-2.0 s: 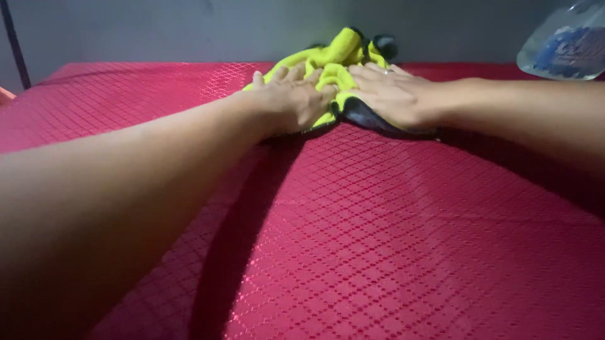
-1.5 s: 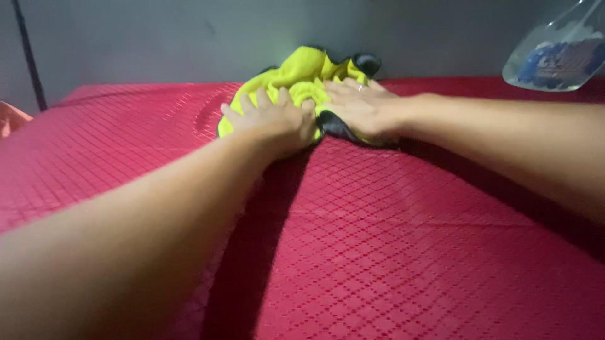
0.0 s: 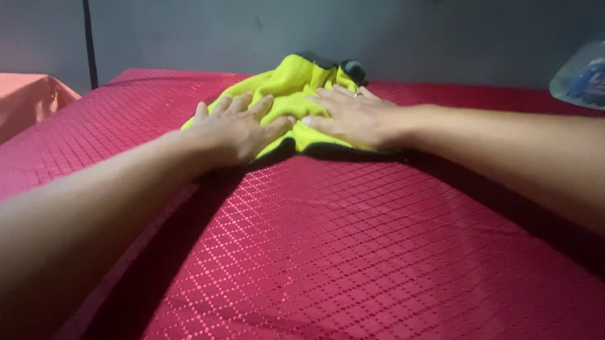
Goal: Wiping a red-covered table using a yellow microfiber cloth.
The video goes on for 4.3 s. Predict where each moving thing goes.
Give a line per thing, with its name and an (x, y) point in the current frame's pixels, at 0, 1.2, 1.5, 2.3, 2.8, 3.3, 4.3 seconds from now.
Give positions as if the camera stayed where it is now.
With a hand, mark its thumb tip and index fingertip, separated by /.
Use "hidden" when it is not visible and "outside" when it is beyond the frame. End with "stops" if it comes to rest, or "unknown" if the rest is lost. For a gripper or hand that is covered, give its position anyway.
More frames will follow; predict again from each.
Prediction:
yellow microfiber cloth: (293, 109) (274, 129) (278, 146) (271, 114) (287, 79) (278, 103) (293, 153)
left hand: (286, 128)/(289, 110) (276, 142)/(252, 120) (269, 176)/(275, 154) (269, 129)/(260, 122) (279, 78)/(264, 70) (265, 131)/(274, 113) (302, 184)/(277, 120)
right hand: (307, 124)/(308, 93) (294, 147)/(298, 114) (303, 167)/(292, 128) (283, 129)/(273, 100) (292, 101)/(297, 67) (286, 124)/(290, 102) (321, 176)/(303, 128)

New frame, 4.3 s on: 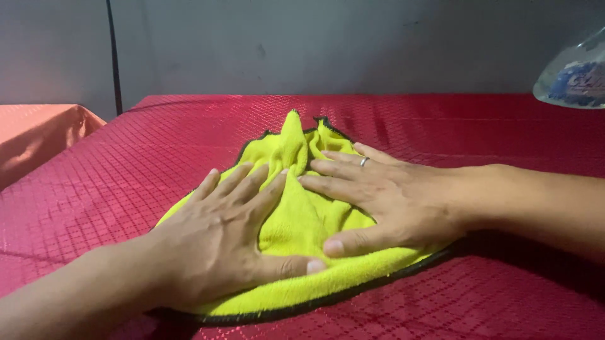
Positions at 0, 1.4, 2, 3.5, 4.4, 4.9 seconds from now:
yellow microfiber cloth: (295, 215) (306, 140) (311, 179) (339, 99) (341, 186) (377, 215)
left hand: (308, 267)/(272, 168) (292, 165)/(292, 144) (300, 208)/(317, 178) (340, 108)/(314, 88) (329, 211)/(331, 181) (369, 271)/(341, 160)
right hand: (334, 249)/(306, 175) (338, 172)/(331, 124) (344, 199)/(343, 159) (347, 109)/(366, 79) (359, 205)/(366, 153) (415, 241)/(397, 160)

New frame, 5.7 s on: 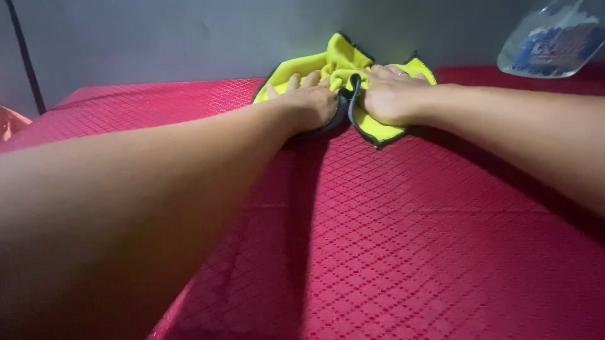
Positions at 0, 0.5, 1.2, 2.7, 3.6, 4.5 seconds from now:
yellow microfiber cloth: (346, 87) (352, 119) (370, 180) (376, 115) (398, 171) (400, 79)
left hand: (342, 98)/(333, 80) (342, 124)/(327, 106) (365, 224)/(344, 148) (365, 122)/(344, 104) (392, 201)/(376, 136) (395, 99)/(384, 73)
right hand: (366, 94)/(360, 71) (366, 133)/(365, 99) (415, 223)/(392, 151) (382, 121)/(397, 97) (429, 185)/(419, 137) (419, 100)/(410, 92)

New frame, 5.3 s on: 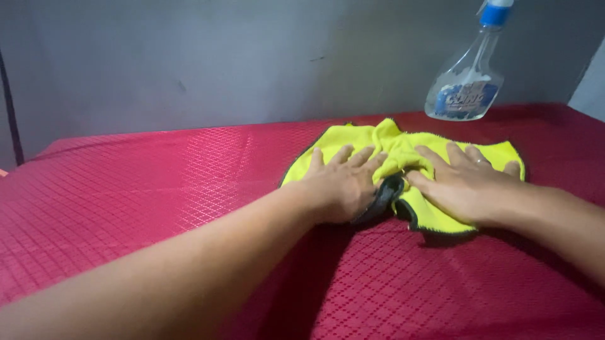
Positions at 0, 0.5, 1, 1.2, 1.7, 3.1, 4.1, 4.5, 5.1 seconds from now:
yellow microfiber cloth: (399, 170) (392, 195) (414, 174) (426, 159) (410, 138) (443, 176) (331, 147) (327, 186) (387, 193)
left hand: (382, 192)/(383, 154) (385, 202)/(375, 167) (405, 191)/(399, 150) (427, 175)/(415, 136) (390, 154)/(389, 125) (437, 200)/(431, 160) (321, 159)/(310, 129) (313, 197)/(304, 155) (373, 217)/(370, 166)
right hand: (411, 180)/(421, 146) (411, 198)/(410, 159) (433, 172)/(423, 147) (446, 172)/(441, 153) (423, 150)/(445, 127) (467, 176)/(468, 147) (351, 148)/(361, 119) (352, 183)/(345, 147) (414, 207)/(406, 190)

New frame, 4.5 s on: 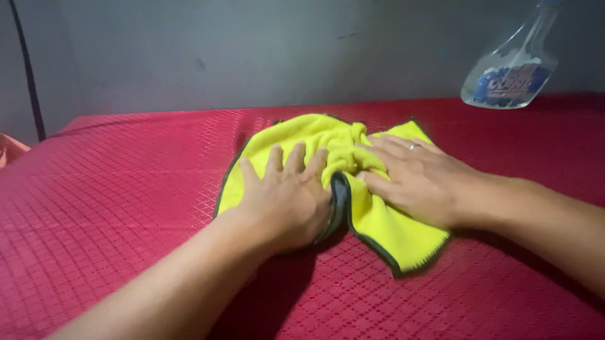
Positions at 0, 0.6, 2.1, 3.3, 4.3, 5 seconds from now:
yellow microfiber cloth: (340, 181) (402, 189) (291, 175) (296, 122) (315, 175) (250, 113)
left hand: (326, 193)/(317, 150) (387, 215)/(385, 162) (274, 185)/(261, 146) (278, 143)/(292, 121) (279, 179)/(288, 138) (236, 131)/(236, 112)
right hand: (366, 180)/(359, 142) (429, 204)/(421, 186) (321, 175)/(312, 143) (315, 118)/(319, 108) (333, 154)/(339, 144) (264, 113)/(276, 89)

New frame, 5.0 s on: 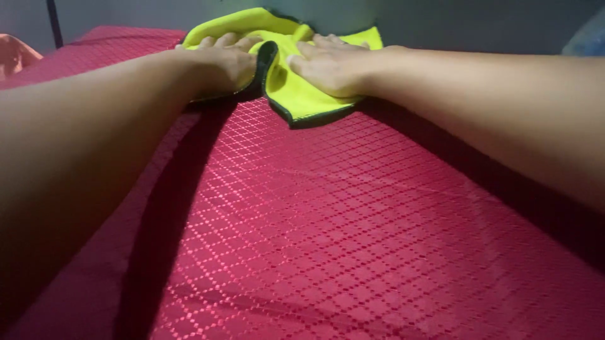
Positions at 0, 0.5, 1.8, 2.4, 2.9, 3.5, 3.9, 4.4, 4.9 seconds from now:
yellow microfiber cloth: (279, 62) (266, 115) (281, 72) (258, 110) (265, 135) (289, 117) (264, 100) (244, 130) (270, 153)
left hand: (266, 77)/(267, 62) (261, 110)/(243, 94) (280, 63)/(263, 47) (246, 105)/(216, 91) (257, 138)/(249, 132) (279, 107)/(269, 85) (256, 105)/(244, 76) (237, 127)/(229, 118) (260, 150)/(254, 128)
right hand: (291, 60)/(302, 42) (282, 115)/(283, 88) (288, 70)/(296, 49) (269, 110)/(269, 85) (286, 131)/(272, 101) (300, 115)/(309, 88) (276, 98)/(286, 72) (263, 126)/(259, 100) (294, 148)/(281, 123)

